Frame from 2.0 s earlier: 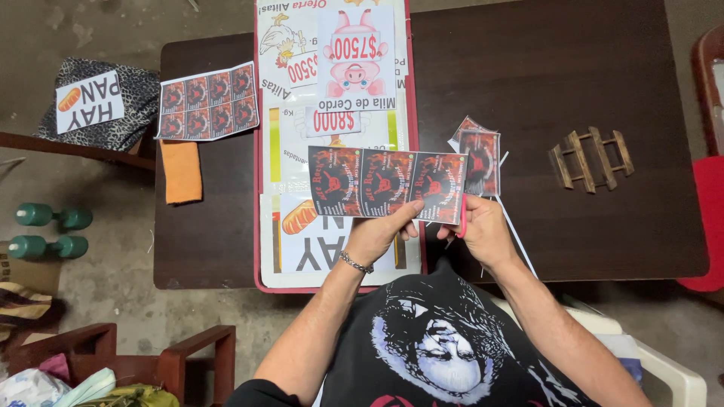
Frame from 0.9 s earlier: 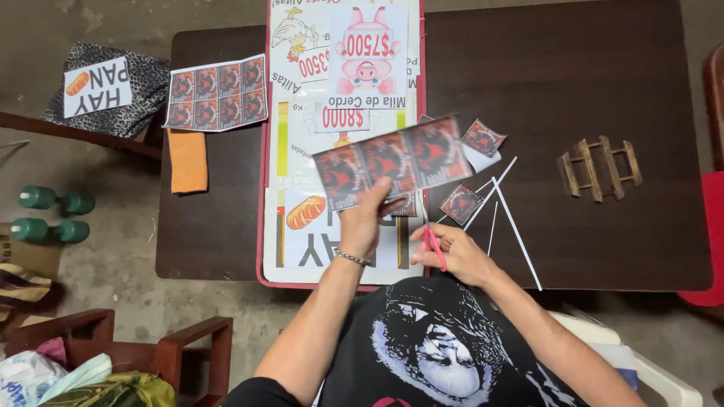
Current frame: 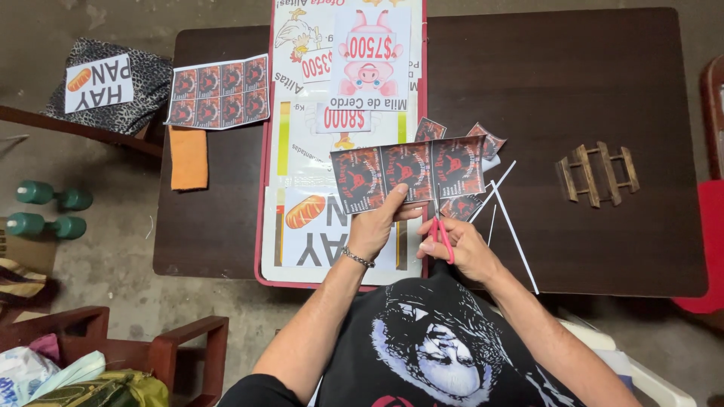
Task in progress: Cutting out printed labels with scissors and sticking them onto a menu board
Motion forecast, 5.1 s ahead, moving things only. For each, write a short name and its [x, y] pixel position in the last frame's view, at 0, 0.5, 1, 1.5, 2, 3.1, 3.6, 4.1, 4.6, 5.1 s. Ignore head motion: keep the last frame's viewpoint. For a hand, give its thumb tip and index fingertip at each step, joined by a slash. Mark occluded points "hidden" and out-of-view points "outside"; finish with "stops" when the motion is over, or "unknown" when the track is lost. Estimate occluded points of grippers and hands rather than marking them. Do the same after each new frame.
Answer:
pink-handled scissors: [439, 228] [439, 229] [439, 228] [443, 225] [448, 223] [459, 225] [460, 225] [462, 209] [438, 232] [440, 231]
set of red and black printed labels: [407, 173] [409, 173] [410, 174] [418, 179] [419, 182] [436, 181] [436, 184] [409, 171] [426, 171] [431, 174]
left hand: [406, 194]/[410, 196] [407, 193]/[415, 199] [406, 188]/[418, 199] [412, 197]/[421, 208] [383, 180]/[375, 181] [401, 173]/[390, 189] [407, 172]/[395, 188] [391, 169]/[381, 184] [412, 177]/[405, 182] [414, 183]/[408, 187]
right hand: [420, 248]/[416, 231] [420, 246]/[416, 231] [417, 245]/[419, 238] [419, 238]/[421, 234] [424, 238]/[427, 233] [432, 227]/[439, 232] [439, 225]/[444, 227] [439, 218]/[439, 219] [421, 252]/[417, 239] [422, 253]/[418, 239]

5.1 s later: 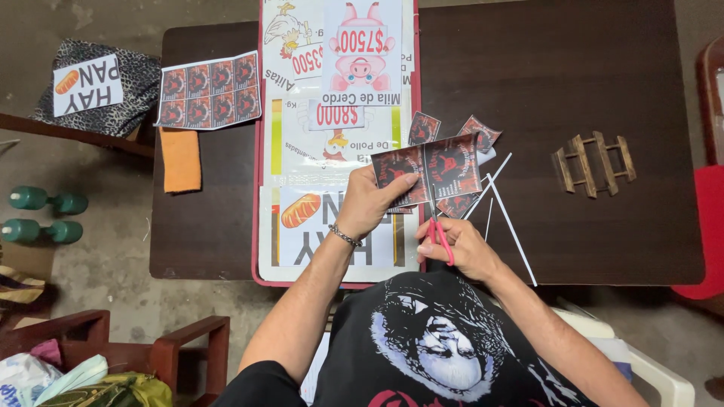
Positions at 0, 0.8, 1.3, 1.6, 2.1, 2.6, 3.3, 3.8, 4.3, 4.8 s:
set of red and black printed labels: [425, 171] [430, 170] [436, 178] [437, 181] [434, 188] [434, 194] [421, 197] [419, 202] [412, 210] [414, 211]
left hand: [408, 181]/[403, 184] [414, 174]/[408, 179] [423, 182]/[417, 187] [426, 184]/[419, 189] [423, 176]/[414, 178] [419, 179]/[413, 186] [418, 176]/[414, 183] [424, 191]/[424, 158] [430, 200]/[451, 188] [435, 204]/[456, 187]

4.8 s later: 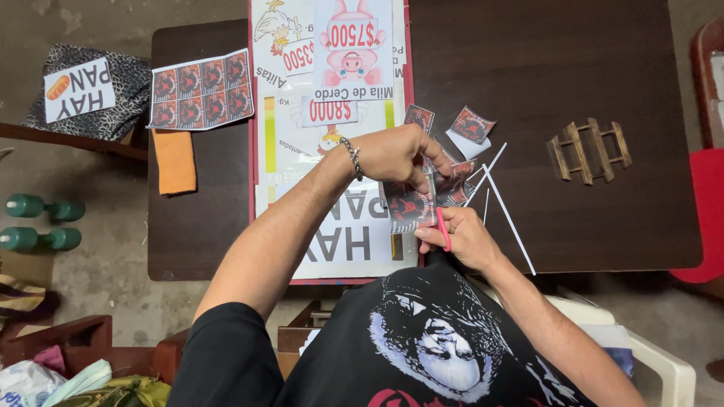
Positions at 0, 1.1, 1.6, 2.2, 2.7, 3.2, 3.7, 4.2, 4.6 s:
pink-handled scissors: [439, 217] [525, 290] [558, 285] [541, 211] [547, 202] [525, 207] [536, 212] [547, 217] [575, 211]
set of red and black printed labels: [408, 205] [447, 165] stops
red and black cut label: [396, 200] [396, 200] [399, 192] [435, 183] [445, 195] [460, 179] stops
left hand: [428, 196]/[448, 178] [445, 164]/[415, 151] [389, 178]/[388, 172] [430, 183]/[417, 178] [428, 189]/[426, 186] [513, 189]/[493, 186] [527, 213]/[514, 217] [487, 199]/[463, 182] [432, 158]/[417, 150]
right hand: [417, 237]/[417, 233] [507, 295]/[504, 299] [536, 286]/[537, 281] [541, 229]/[563, 189] [550, 219]/[573, 190] [515, 222]/[530, 227] [517, 246]/[511, 233] [537, 229]/[538, 228] [514, 206]/[526, 203]

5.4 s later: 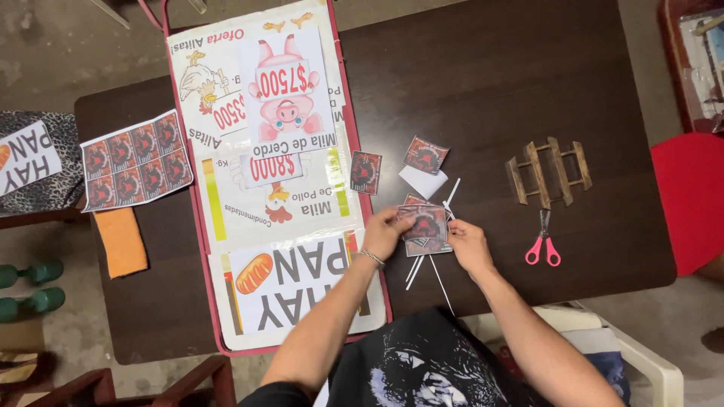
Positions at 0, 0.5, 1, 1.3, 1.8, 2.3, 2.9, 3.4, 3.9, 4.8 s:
set of red and black printed labels: [424, 227] [457, 223] [495, 250] [498, 267] [493, 256] [477, 232] [508, 248] [486, 247] [472, 327] [423, 310]
red and black cut label: [364, 172] [364, 172] [365, 173] [410, 160] [429, 151] hidden hidden hidden hidden hidden
white-backed cut label: [423, 181] [423, 181] [423, 181] [423, 181] [423, 181] [423, 181] [440, 178] hidden hidden hidden
left hand: [421, 222]/[414, 220] [443, 225]/[438, 225] [370, 188]/[343, 175] [405, 164]/[402, 159] [423, 156]/[425, 131] [479, 249]/[467, 254] [452, 170]/[444, 167] [493, 250]/[480, 218] [472, 322]/[469, 309] [397, 317]/[394, 309]
right hand: [436, 234]/[438, 229] [450, 233]/[454, 221] [494, 254]/[498, 250] [496, 272]/[498, 268] [487, 259]/[493, 254] [479, 238]/[478, 238] [511, 257]/[511, 255] [498, 237]/[479, 247] [490, 322]/[481, 292] [412, 323]/[410, 311]

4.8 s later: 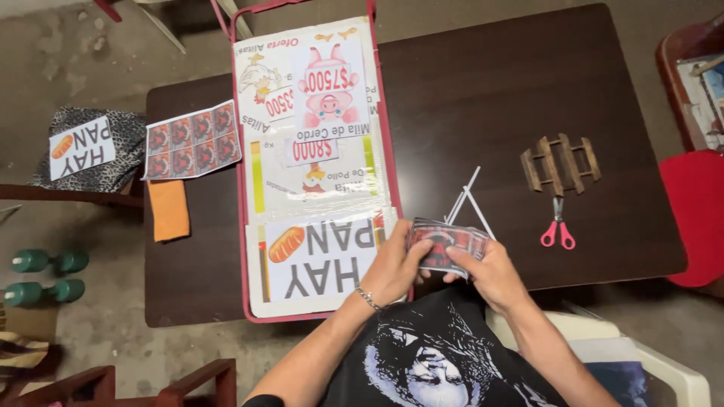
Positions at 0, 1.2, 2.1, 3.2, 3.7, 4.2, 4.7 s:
set of red and black printed labels: [449, 248] [415, 311] [414, 301] [480, 299] [485, 300] [496, 331] [490, 297]
left hand: [428, 242]/[425, 239] [389, 318]/[387, 319] [385, 308]/[383, 317] [485, 287]/[482, 285] [466, 323]/[497, 296] [492, 332]/[512, 300] [495, 302]/[489, 297]
right hand: [442, 247]/[439, 241] [436, 304]/[414, 300] [446, 307]/[429, 294] [469, 307]/[469, 306] [465, 296]/[467, 293] [496, 338]/[498, 338] [484, 312]/[484, 308]

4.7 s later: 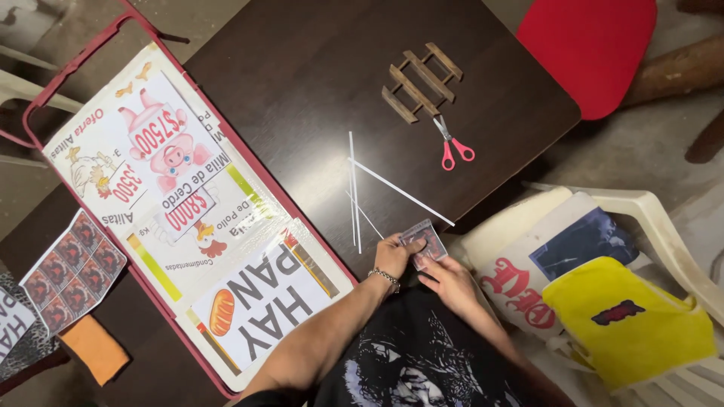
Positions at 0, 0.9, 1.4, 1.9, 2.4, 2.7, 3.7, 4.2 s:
set of red and black printed labels: [423, 243] [421, 252] [422, 247] [426, 238] [466, 272] [450, 262] [348, 76] [339, 75]
left hand: [428, 245]/[422, 244] [417, 252]/[415, 252] [409, 239]/[415, 226] [420, 296]/[425, 242] [445, 272]/[430, 243] [426, 256]/[429, 252] [312, 296]/[320, 297] [345, 260]/[338, 253]
right hand: [424, 260]/[426, 254] [421, 265]/[431, 244] [428, 255]/[429, 254] [421, 243]/[422, 240] [481, 279]/[484, 274] [470, 274]/[465, 265] [358, 94]/[363, 96] [411, 193]/[414, 176]

